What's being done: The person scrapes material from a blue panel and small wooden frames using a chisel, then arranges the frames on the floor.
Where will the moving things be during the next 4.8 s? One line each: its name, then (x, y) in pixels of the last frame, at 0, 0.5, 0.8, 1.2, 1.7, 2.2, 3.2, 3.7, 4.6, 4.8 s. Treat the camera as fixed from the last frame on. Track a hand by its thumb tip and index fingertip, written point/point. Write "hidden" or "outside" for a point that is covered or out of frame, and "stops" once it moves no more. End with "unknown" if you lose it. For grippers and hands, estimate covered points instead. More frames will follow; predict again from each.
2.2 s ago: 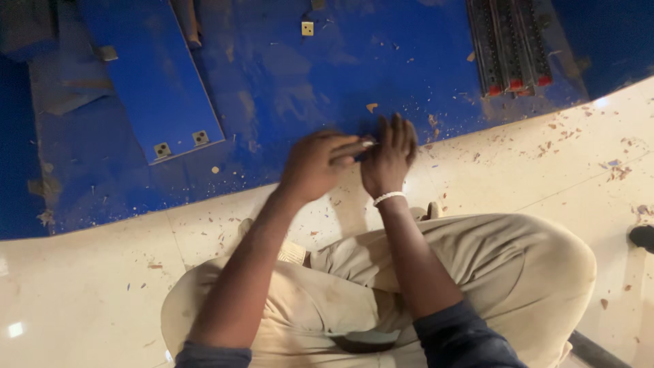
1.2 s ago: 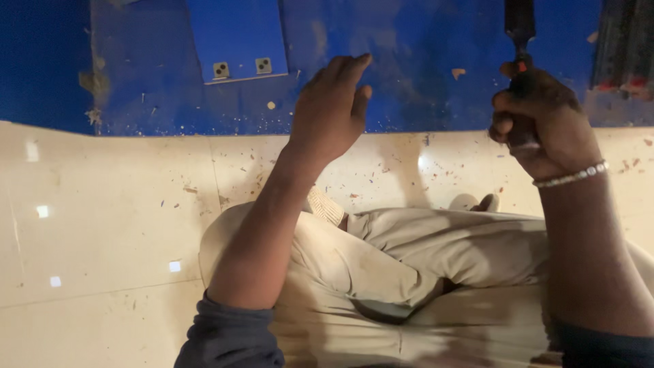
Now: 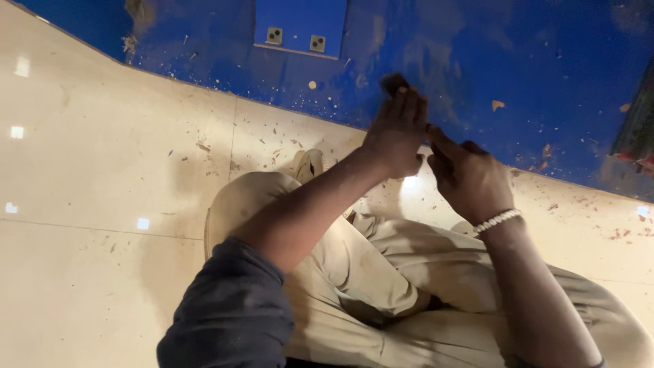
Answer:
wide chisel with dark handle: (427, 133) (431, 137) (431, 132) (430, 130) (436, 127) (434, 116) (443, 93) (458, 120) (439, 144) (430, 117)
left hand: (417, 155)/(421, 96) (423, 156)/(424, 105) (420, 135)/(426, 97) (430, 137)/(434, 99) (429, 151)/(438, 102) (430, 142)/(440, 92) (441, 109)/(449, 60) (456, 135)/(456, 88) (439, 157)/(438, 113) (429, 130)/(430, 84)
right hand: (433, 159)/(430, 130) (437, 171)/(432, 132) (447, 167)/(437, 135) (436, 167)/(433, 133) (434, 153)/(434, 122) (435, 154)/(433, 121) (447, 119)/(443, 86) (456, 160)/(465, 114) (441, 184)/(446, 141) (433, 152)/(430, 116)

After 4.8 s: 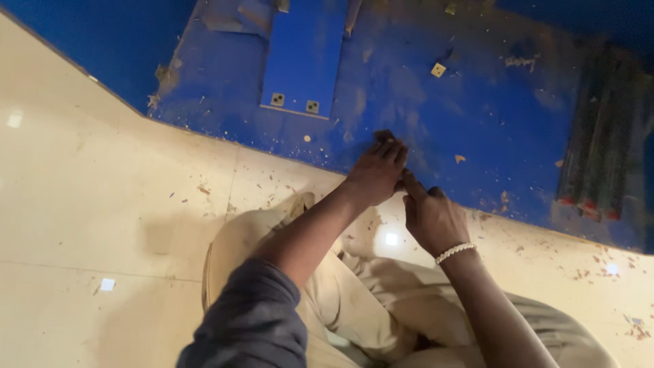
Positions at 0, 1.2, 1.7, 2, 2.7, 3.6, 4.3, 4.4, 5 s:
wide chisel with dark handle: (405, 172) (389, 134) (380, 136) (385, 142) (383, 99) (391, 88) (393, 59) (397, 37) (389, 40)
left hand: (405, 183)/(403, 146) (379, 165)/(382, 115) (371, 168)/(376, 116) (371, 172)/(381, 129) (376, 172)/(376, 142) (381, 161)/(378, 130) (381, 159)/(376, 137) (385, 173)/(379, 152) (390, 175)/(386, 151)
right hand: (409, 199)/(405, 170) (389, 161)/(387, 130) (382, 163)/(379, 128) (389, 166)/(383, 142) (385, 122)/(387, 99) (390, 114)/(391, 91) (391, 81)/(394, 61) (393, 58)/(396, 40) (387, 61)/(390, 41)

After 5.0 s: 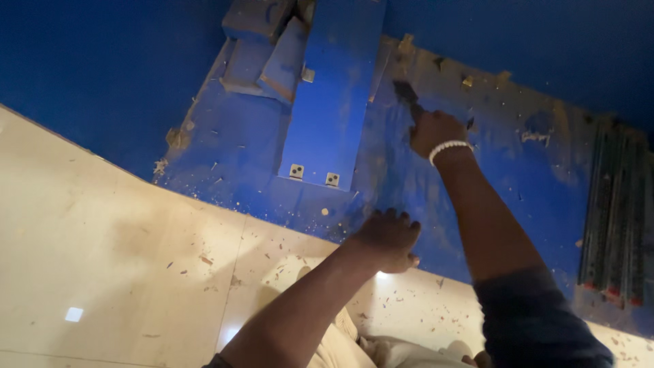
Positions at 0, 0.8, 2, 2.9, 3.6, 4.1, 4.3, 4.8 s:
wide chisel with dark handle: (416, 108) (427, 92) (432, 298) (433, 292) (432, 300) (424, 296) (423, 299) (412, 284)
left hand: (416, 262)/(410, 230) (398, 259)/(390, 229) (421, 221)/(431, 204) (414, 363)/(438, 297) (402, 331)/(433, 279) (398, 315)/(414, 279) (411, 312)/(418, 286) (415, 294)/(405, 286)
right hand: (413, 131)/(416, 109) (425, 111)/(430, 78) (452, 339)/(446, 297) (459, 342)/(458, 298) (446, 347)/(438, 301) (436, 340)/(431, 303) (438, 347)/(431, 306) (423, 332)/(420, 292)

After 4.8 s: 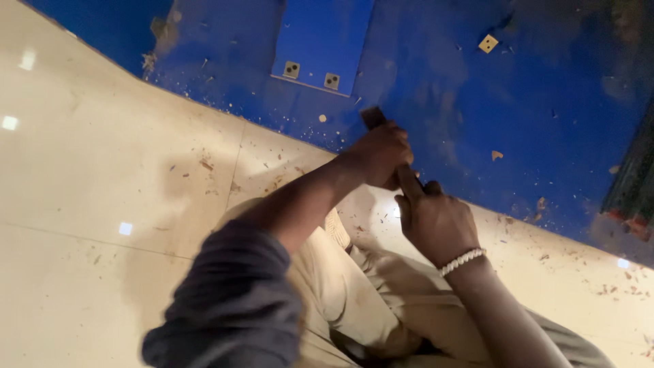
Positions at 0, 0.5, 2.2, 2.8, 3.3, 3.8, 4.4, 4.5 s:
wide chisel with dark handle: (399, 164) (403, 167) (490, 155) (389, 167) (378, 155) (392, 165) (368, 144) (377, 155)
left hand: (403, 180)/(394, 172) (404, 183)/(398, 175) (392, 80)/(389, 45) (374, 197)/(380, 139) (356, 185)/(364, 146) (381, 203)/(378, 142) (363, 180)/(359, 128) (372, 196)/(370, 142)
right hand: (400, 198)/(401, 162) (406, 209)/(408, 168) (517, 226)/(509, 182) (400, 197)/(398, 168) (388, 193)/(381, 163) (398, 196)/(388, 163) (380, 177)/(370, 147) (381, 187)/(367, 154)

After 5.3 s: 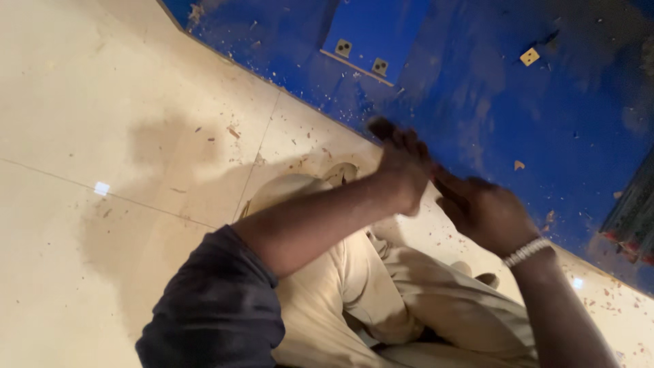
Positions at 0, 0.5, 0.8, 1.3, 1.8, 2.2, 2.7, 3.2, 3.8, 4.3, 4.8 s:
wide chisel with dark handle: (430, 167) (415, 154) (450, 185) (418, 170) (372, 121) (316, 95) (324, 106) (356, 124) (335, 116) (306, 99) (313, 118)
left hand: (404, 204)/(419, 154) (393, 196)/(410, 154) (422, 218)/(440, 164) (370, 201)/(388, 145) (335, 159)/(340, 110) (296, 136)/(287, 83) (302, 144)/(292, 95) (327, 156)/(320, 103) (314, 155)/(297, 99) (290, 136)/(267, 77) (287, 149)/(275, 96)
right hand: (440, 206)/(434, 175) (433, 190)/(424, 161) (459, 213)/(451, 185) (429, 194)/(416, 164) (387, 156)/(377, 125) (338, 128)/(322, 96) (343, 142)/(328, 108) (367, 158)/(357, 121) (353, 151)/(339, 115) (324, 136)/(309, 101) (327, 152)/(315, 116)

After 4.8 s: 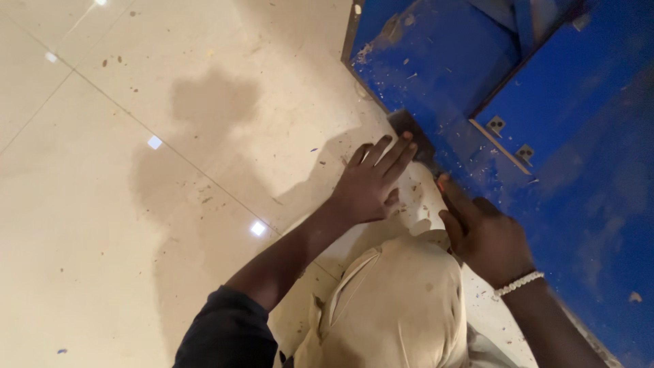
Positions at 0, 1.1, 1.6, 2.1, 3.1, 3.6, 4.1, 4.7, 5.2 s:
wide chisel with dark handle: (438, 177) (445, 153) (412, 119) (399, 108) (458, 196) (555, 336) (552, 331) (578, 306) (602, 346)
left hand: (393, 192)/(410, 143) (387, 171)/(420, 120) (373, 146)/(389, 88) (366, 139)/(381, 80) (414, 185)/(421, 167) (532, 343)/(555, 290) (559, 324)/(597, 293) (562, 330)/(548, 289) (595, 356)/(601, 332)
right hand: (441, 215)/(442, 176) (449, 196)/(450, 155) (421, 159)/(417, 119) (407, 149)/(404, 114) (465, 236)/(470, 197) outside/(574, 341) (529, 358)/(527, 339) (573, 346)/(583, 332) (558, 362)/(601, 347)

